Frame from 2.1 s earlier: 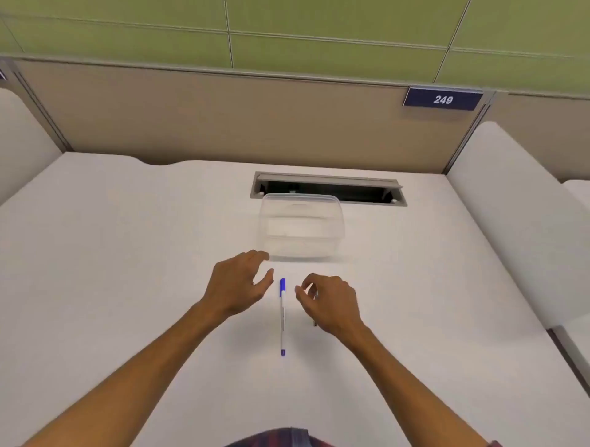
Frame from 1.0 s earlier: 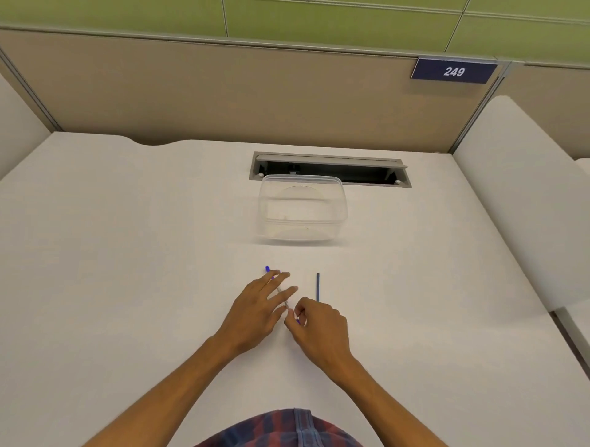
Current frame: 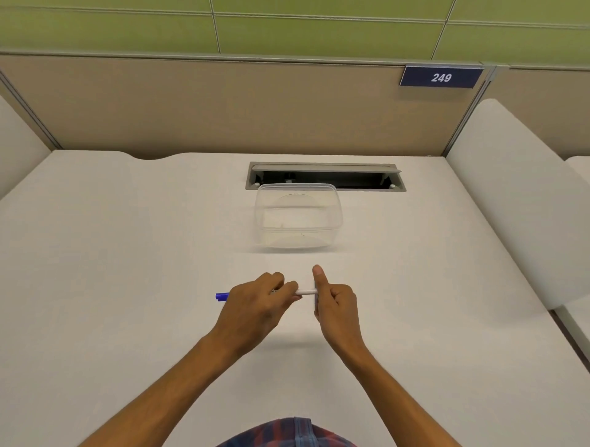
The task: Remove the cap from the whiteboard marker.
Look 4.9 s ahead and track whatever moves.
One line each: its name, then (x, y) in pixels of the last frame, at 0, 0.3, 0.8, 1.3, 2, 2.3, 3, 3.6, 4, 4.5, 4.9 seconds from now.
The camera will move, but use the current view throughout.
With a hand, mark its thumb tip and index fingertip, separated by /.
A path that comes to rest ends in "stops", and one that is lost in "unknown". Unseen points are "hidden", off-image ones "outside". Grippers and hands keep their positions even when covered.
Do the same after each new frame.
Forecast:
white whiteboard marker with blue cap: (272, 295) (274, 292) (276, 290) (272, 278) (272, 272) (271, 272) (268, 267) (264, 259) (264, 263) (261, 255) (262, 260)
left hand: (295, 298)/(288, 294) (302, 292)/(294, 294) (307, 283)/(301, 300) (301, 284)/(293, 279) (297, 281)/(292, 276) (303, 274)/(289, 285) (297, 276)/(290, 269) (292, 267)/(288, 265) (299, 266)/(291, 270) (292, 262)/(285, 259) (297, 260)/(295, 267)
right hand: (315, 267)/(330, 310) (323, 260)/(339, 303) (326, 248)/(339, 289) (325, 249)/(342, 289) (324, 244)/(340, 289) (323, 239)/(341, 285) (325, 239)/(336, 285) (324, 236)/(336, 282) (325, 234)/(335, 284) (318, 238)/(328, 282) (327, 239)/(322, 273)

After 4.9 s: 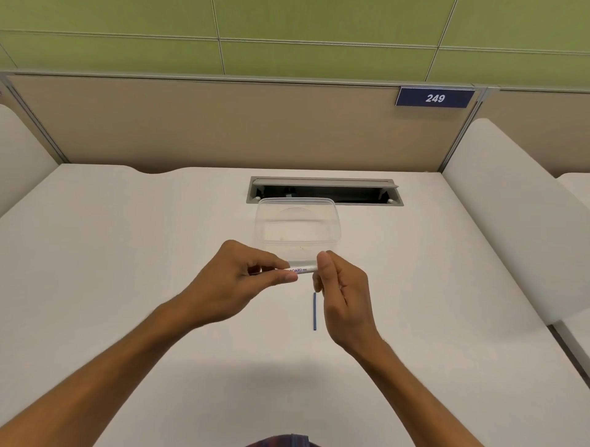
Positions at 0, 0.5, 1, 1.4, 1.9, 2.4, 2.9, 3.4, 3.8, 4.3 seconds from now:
white whiteboard marker with blue cap: (262, 272) (257, 266) (260, 277) (257, 271) (258, 271) (255, 268) stops
left hand: (295, 272)/(293, 279) (286, 276)/(280, 271) (289, 273)/(279, 294) (288, 277)/(282, 272) (285, 269)/(280, 286) (284, 272)/(276, 272) (283, 272)/(276, 275) (283, 264)/(275, 281) (283, 272)/(279, 270) (283, 270)/(277, 275)
right hand: (325, 253)/(320, 286) (316, 253)/(318, 289) (319, 258)/(317, 279) (316, 253)/(319, 289) (316, 258)/(314, 277) (314, 256)/(320, 289) (314, 257)/(313, 283) (313, 258)/(312, 271) (315, 254)/(314, 287) (314, 261)/(311, 278)

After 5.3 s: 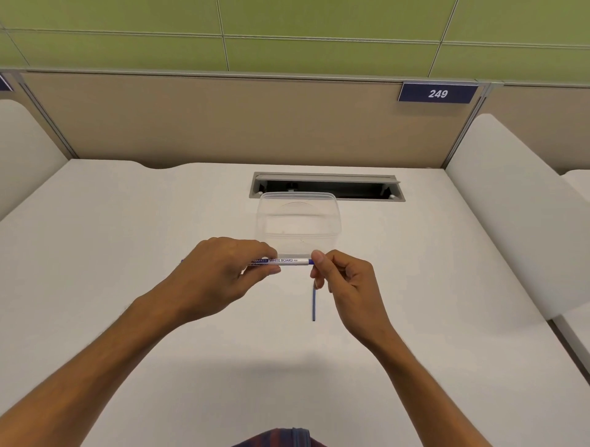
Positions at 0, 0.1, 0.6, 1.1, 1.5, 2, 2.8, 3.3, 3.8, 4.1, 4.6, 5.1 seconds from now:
white whiteboard marker with blue cap: (253, 262) (251, 263) (258, 264) (262, 264) (263, 261) (261, 265) (250, 275) (241, 278) (243, 277) (245, 275) (245, 269) (246, 265)
short blue marker end plug: (312, 262) (312, 264) (321, 266) (320, 263) hidden hidden (315, 273) (312, 279) (312, 276) (312, 275) (310, 269) (310, 265)
left hand: (276, 267)/(275, 265) (275, 267)/(275, 267) (282, 270)/(282, 267) (285, 267)/(287, 265) (287, 266)/(287, 266) (287, 269)/(287, 269) (276, 279)/(277, 277) (268, 283)/(270, 281) (269, 282)/(271, 280) (270, 281)/(272, 279) (270, 274)/(273, 272) (270, 269)/(273, 268)
right hand: (314, 252)/(309, 277) (315, 257)/(309, 275) (328, 252)/(321, 276) (323, 260)/(319, 269) (322, 252)/(317, 279) (323, 263)/(317, 274) (323, 265)/(322, 293) (322, 264)/(323, 299) (323, 269)/(316, 277) (320, 268)/(314, 295) (317, 267)/(310, 266) (318, 255)/(312, 283)

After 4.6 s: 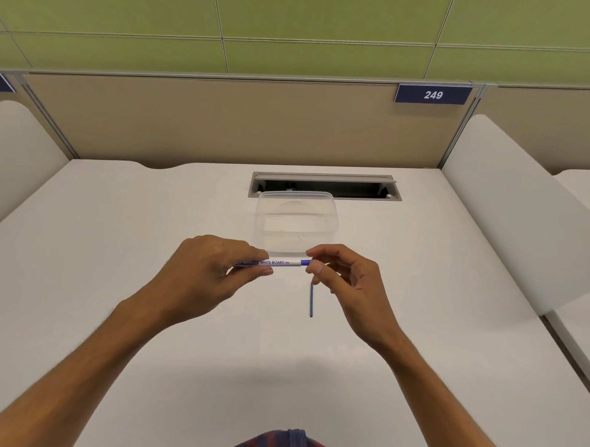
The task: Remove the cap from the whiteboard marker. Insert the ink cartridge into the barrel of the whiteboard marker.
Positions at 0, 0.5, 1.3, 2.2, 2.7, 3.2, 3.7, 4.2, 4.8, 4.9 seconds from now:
white whiteboard marker with blue cap: (243, 263) (244, 259) (248, 246) (245, 248) (240, 257) (223, 265) (219, 280) (213, 283) (228, 287) (231, 286)
short blue marker end plug: (306, 263) (306, 259) (308, 247) (306, 250) (306, 263) (294, 290) (285, 295) stops
left hand: (267, 267)/(270, 266) (267, 263)/(270, 263) (271, 250)/(274, 251) (267, 251)/(269, 253) (260, 262)/(261, 265) (244, 268)/(247, 269) (241, 281)/(240, 287) (235, 283)/(233, 289) (238, 286)/(243, 287) (234, 286)/(237, 290)
right hand: (312, 261)/(306, 260) (314, 249)/(308, 277) (315, 235)/(309, 262) (315, 253)/(312, 247) (319, 268)/(313, 263) (299, 298)/(298, 299) (286, 299)/(289, 302) (284, 298)/(286, 296) (265, 282)/(261, 277) (269, 279)/(266, 277)

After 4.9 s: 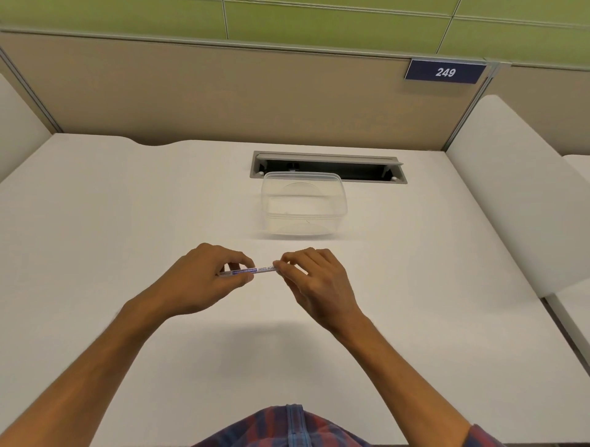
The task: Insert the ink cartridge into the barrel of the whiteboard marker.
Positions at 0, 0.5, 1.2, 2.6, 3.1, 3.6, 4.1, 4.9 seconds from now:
white whiteboard marker with blue cap: (247, 271) (265, 268) (277, 250) (266, 267) (272, 260) (264, 267) (265, 230) (261, 270)
left hand: (250, 271)/(253, 275) (252, 261)/(251, 260) (229, 305)/(214, 277) (228, 303)/(214, 277) (228, 303)/(214, 277) (228, 304)/(214, 277) (228, 304)/(214, 275) (237, 290)/(227, 263)
right hand: (286, 264)/(282, 261) (278, 269)/(278, 264) (269, 265)/(271, 263) (265, 279)/(266, 277) (264, 273)/(266, 270) (262, 280)/(264, 278) (261, 248)/(263, 249) (269, 276)/(268, 278)

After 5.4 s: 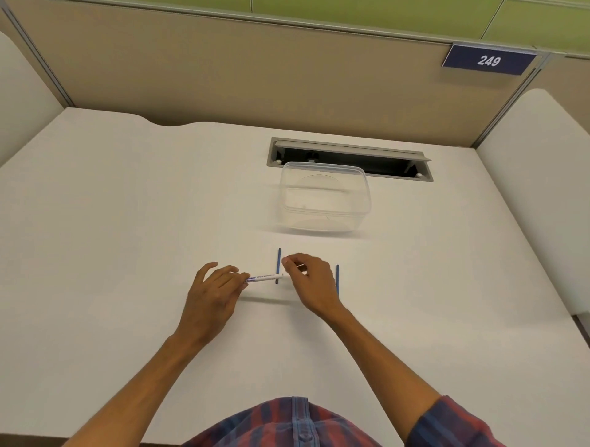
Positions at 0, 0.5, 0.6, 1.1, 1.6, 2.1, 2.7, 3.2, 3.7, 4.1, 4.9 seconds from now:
white whiteboard marker with blue cap: (251, 279) (234, 276) (234, 274) (241, 266) (243, 266) (254, 267) (260, 260) (263, 259) (263, 259) (267, 262) (273, 263)
thin blue ink cartridge: (278, 265) (278, 263) (280, 254) (313, 183) (326, 217) stops
thin dark blue ink cartridge: (337, 282) (337, 282) (337, 282) (337, 282) (337, 282) (338, 277) (336, 261) (332, 261) (331, 260) (323, 262) (315, 255)
left hand: (241, 282)/(244, 276) (226, 278)/(229, 273) (227, 277)/(230, 271) (233, 269)/(235, 262) (234, 269)/(238, 262) (244, 269)/(249, 261) (251, 262)/(257, 252) (253, 262)/(259, 252) (253, 263)/(259, 253) (256, 267)/(262, 258) (264, 268)/(272, 261)
right hand: (286, 260)/(282, 268) (280, 262)/(286, 271) (281, 256)/(287, 262) (317, 180)/(321, 178) (338, 247)/(342, 243) (339, 279)/(340, 284) (335, 261)/(330, 258) (331, 259)/(326, 257) (330, 258)/(325, 256) (327, 259)/(318, 258) (321, 253)/(321, 247)

